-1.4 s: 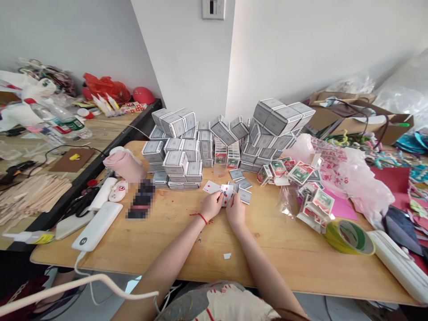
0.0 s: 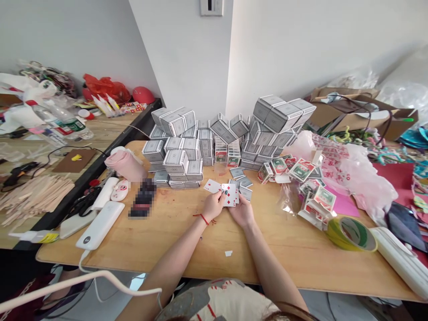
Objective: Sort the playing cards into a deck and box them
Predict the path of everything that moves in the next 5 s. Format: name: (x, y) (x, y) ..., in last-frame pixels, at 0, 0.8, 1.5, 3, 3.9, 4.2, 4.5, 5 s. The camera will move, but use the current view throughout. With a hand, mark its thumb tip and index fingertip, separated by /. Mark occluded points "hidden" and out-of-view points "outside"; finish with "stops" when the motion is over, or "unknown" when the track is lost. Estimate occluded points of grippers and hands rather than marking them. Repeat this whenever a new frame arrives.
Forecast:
red diamond playing cards: (230, 194) (228, 198) (225, 200) (227, 190) (229, 179) (226, 184) (225, 189) (225, 192)
left hand: (226, 194)/(222, 203) (226, 198)/(221, 208) (168, 178)/(163, 172) (221, 180)/(228, 185) (225, 175)/(224, 182) (223, 179)/(222, 184) (223, 185)/(220, 191) (221, 186)/(218, 194)
right hand: (237, 194)/(232, 190) (233, 195)/(230, 197) (230, 196)/(225, 199) (233, 190)/(230, 186) (234, 175)/(233, 178) (230, 181)/(231, 184) (229, 185)/(229, 189) (231, 186)/(231, 191)

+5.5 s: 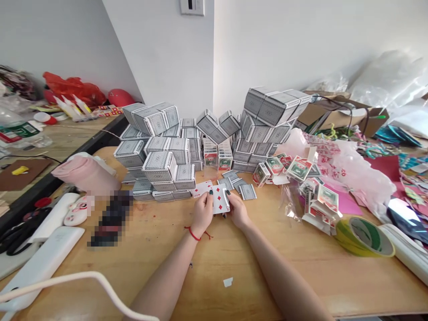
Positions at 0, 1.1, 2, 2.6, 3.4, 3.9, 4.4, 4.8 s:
left hand: (212, 194)/(209, 205) (213, 193)/(211, 204) (211, 194)/(209, 204) (213, 194)/(213, 204) (211, 196)/(214, 185) (212, 195)/(215, 187) (213, 194)/(215, 186) (210, 194)/(214, 192)
right hand: (227, 193)/(225, 203) (224, 194)/(223, 209) (221, 201)/(217, 204) (222, 196)/(222, 194) stops

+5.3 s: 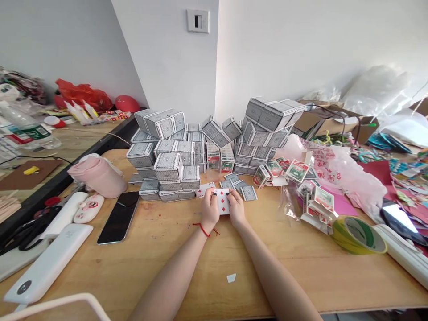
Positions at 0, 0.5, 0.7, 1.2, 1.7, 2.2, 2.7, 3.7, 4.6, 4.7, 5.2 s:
left hand: (214, 196)/(218, 195) (214, 195)/(218, 197) (215, 196)/(218, 198) (217, 195)/(219, 195) (217, 193)/(220, 191) (217, 195)/(222, 195) (217, 196)/(221, 197) (223, 196)/(226, 196) (223, 193)/(222, 201) stops

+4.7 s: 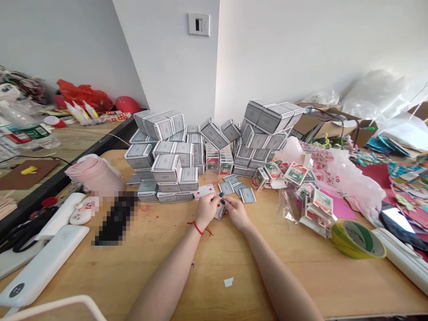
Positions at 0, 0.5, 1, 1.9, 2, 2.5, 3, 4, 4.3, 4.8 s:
red diamond playing cards: (220, 209) (221, 208) (221, 196) (223, 201) (225, 198) (221, 200) (221, 205) stops
left hand: (221, 195)/(219, 205) (220, 194)/(219, 204) (216, 193)/(215, 194) (219, 194)/(220, 191) (218, 194)/(220, 194) (216, 194)/(217, 195) (215, 198)/(215, 201) (217, 197)/(216, 200) (218, 196)/(216, 197) (219, 197)/(220, 193)
right hand: (222, 201)/(216, 199) (222, 200)/(217, 198) (227, 197)/(227, 201) (228, 195)/(227, 195) (230, 194)/(229, 194) (226, 198)/(228, 197) (227, 202)/(229, 201) (226, 202)/(228, 201) (227, 197)/(227, 199) (224, 199)/(224, 202)

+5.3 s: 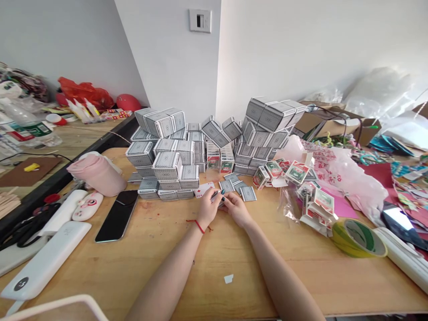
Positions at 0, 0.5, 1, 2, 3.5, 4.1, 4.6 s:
red diamond playing cards: (221, 201) (222, 201) (221, 201) (221, 198) (225, 198) (230, 200) (236, 189)
left hand: (221, 194)/(222, 195) (221, 195)/(223, 198) (221, 193)/(223, 196) (216, 192)/(216, 201) (219, 192)/(221, 194) (224, 198)/(230, 200) (232, 204)/(227, 202)
right hand: (224, 198)/(222, 199) (221, 201)/(217, 203) (220, 202)/(216, 204) (225, 196)/(226, 204) (231, 193)/(227, 191) (233, 191)/(229, 190) (244, 188)/(244, 191)

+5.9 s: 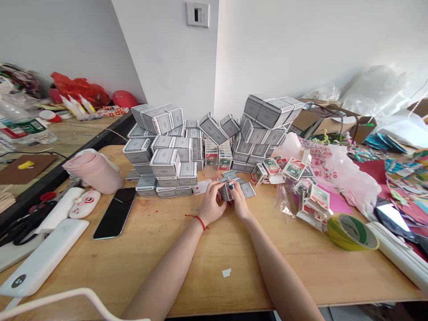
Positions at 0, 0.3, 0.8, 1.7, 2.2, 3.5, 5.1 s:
right hand: (232, 187)/(228, 184) (230, 189)/(224, 182) (231, 189)/(226, 182) (225, 193)/(227, 189) (225, 194)/(231, 185) (233, 190)/(233, 179) (227, 193)/(223, 193)

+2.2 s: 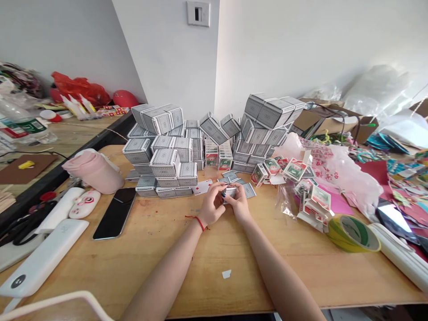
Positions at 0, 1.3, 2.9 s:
right hand: (225, 195)/(232, 186) (233, 191)/(233, 180) (227, 194)/(223, 194)

